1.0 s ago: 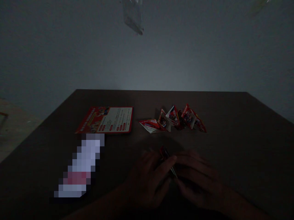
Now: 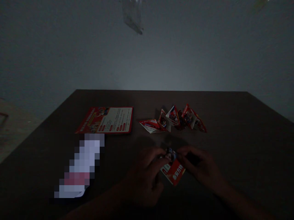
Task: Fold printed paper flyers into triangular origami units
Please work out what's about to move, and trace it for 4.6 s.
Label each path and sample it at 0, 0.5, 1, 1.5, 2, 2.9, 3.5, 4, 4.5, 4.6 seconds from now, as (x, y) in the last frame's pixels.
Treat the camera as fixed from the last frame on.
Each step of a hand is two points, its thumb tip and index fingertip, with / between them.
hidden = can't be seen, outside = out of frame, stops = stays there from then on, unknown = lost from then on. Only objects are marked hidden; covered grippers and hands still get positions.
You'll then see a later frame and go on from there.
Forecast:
red and white folded paper flyer: (173, 167) (170, 170) (167, 163) (164, 158) stops
left hand: (157, 178)/(171, 160) (167, 179)/(171, 174) (165, 176)/(169, 171) (156, 166)/(155, 168) (154, 162)/(152, 164) (156, 162)/(154, 163) (163, 163)/(156, 162) (164, 164)/(156, 162) (156, 164)/(153, 166) (154, 164)/(151, 167)
right hand: (178, 157)/(177, 157) (179, 164)/(173, 164) (177, 172)/(169, 169) (179, 167)/(174, 168) (176, 161)/(175, 166) (174, 158)/(175, 164) stops

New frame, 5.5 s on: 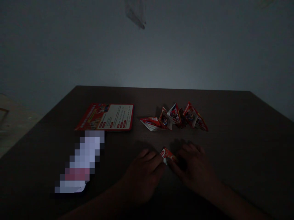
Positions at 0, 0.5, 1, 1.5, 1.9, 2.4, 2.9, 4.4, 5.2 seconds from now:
red and white folded paper flyer: (166, 155) (167, 156) (167, 156) (167, 157) (167, 157) (168, 158) (168, 158) (168, 159) (169, 161)
left hand: (163, 174)/(169, 167) (162, 173)/(169, 168) (162, 173)/(168, 168) (162, 173)/(169, 168) (162, 174)/(167, 168) (161, 172)/(167, 169) (161, 165)/(166, 164) (163, 166)/(169, 159) (161, 171)/(171, 160)
right hand: (172, 159)/(177, 163) (172, 159)/(178, 164) (174, 159)/(179, 164) (175, 159)/(180, 163) (180, 160)/(184, 163) (186, 161)/(187, 162) (181, 163)/(179, 165) (176, 164)/(178, 165) (177, 160)/(178, 164)

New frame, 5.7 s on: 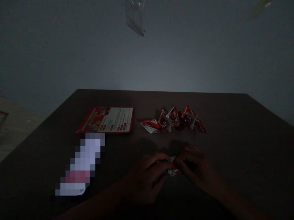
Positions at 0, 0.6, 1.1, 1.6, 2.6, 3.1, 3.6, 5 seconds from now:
red and white folded paper flyer: (173, 167) (172, 173) (169, 177) (165, 165) (169, 171) (165, 174) (170, 172) (164, 171)
left hand: (164, 177)/(175, 167) (168, 186)/(173, 158) (168, 187)/(176, 166) (166, 171)/(169, 167) (165, 180)/(174, 157) (169, 184)/(170, 168) (168, 185)/(165, 178) (171, 182)/(170, 163)
right hand: (177, 160)/(177, 168) (175, 162)/(178, 172) (174, 166)/(178, 178) (176, 166)/(173, 168) (171, 186)/(166, 187) (179, 194)/(160, 186) (179, 195)/(173, 182) (175, 182)/(171, 159)

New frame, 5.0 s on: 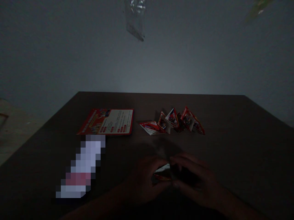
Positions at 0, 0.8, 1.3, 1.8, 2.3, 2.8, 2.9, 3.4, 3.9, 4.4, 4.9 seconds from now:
red and white folded paper flyer: (164, 172) (163, 176) (165, 173) (166, 176) (168, 178) (169, 178) (170, 175) (171, 173) (172, 170) (169, 172) (168, 174)
left hand: (170, 184)/(170, 164) (171, 184)/(170, 179) (171, 180)/(169, 175) (168, 180)/(166, 182) (170, 180)/(165, 185) (170, 178)/(163, 185) (169, 174)/(164, 183) (168, 171)/(164, 179) (167, 175)/(165, 173) (173, 196)/(171, 157) (175, 199)/(171, 159)
right hand: (174, 182)/(171, 160) (173, 178)/(170, 178) (177, 176)/(176, 177) (175, 178)/(175, 186) (177, 179)/(180, 189) (176, 175)/(180, 186) (177, 173)/(181, 184) (180, 172)/(181, 182) (180, 170)/(183, 182) (178, 171)/(182, 182) (177, 170)/(181, 181)

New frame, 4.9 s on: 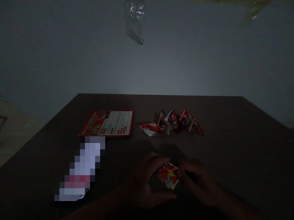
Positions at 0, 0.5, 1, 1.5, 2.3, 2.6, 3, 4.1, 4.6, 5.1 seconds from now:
left hand: (174, 200)/(170, 160) (173, 198)/(170, 161) (172, 190)/(171, 164) (170, 183)/(171, 165) (168, 178)/(170, 168) (167, 176)/(170, 169) (165, 174)/(168, 170) (166, 175)/(168, 172) (166, 176)/(169, 175) (165, 176)/(168, 175)
right hand: (176, 171)/(180, 182) (175, 171)/(180, 182) (176, 171)/(182, 183) (176, 171)/(185, 183) (176, 169)/(186, 182) (176, 168)/(186, 181) (176, 173)/(179, 172) (179, 174)/(176, 172) (178, 173)/(175, 174) (175, 175)/(172, 177)

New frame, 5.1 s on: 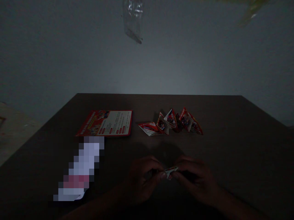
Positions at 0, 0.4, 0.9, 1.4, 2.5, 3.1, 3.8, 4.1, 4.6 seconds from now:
red and white folded paper flyer: (170, 172) (169, 172) (169, 174) (167, 171) (164, 181) (170, 176) (168, 174) (168, 174) (168, 177)
left hand: (164, 176)/(167, 175) (163, 175)/(165, 174) (163, 177)/(166, 177) (162, 175)/(164, 177) (159, 169)/(158, 179) (162, 175)/(170, 167) (166, 175)/(163, 188) (167, 175)/(164, 187) (166, 177)/(168, 180)
right hand: (174, 175)/(171, 177) (172, 177)/(169, 180) (171, 180)/(169, 183) (174, 178)/(170, 181) (173, 185)/(183, 193) (177, 171)/(181, 186) (177, 182)/(184, 194) (175, 179)/(181, 189) (174, 180)/(176, 189)

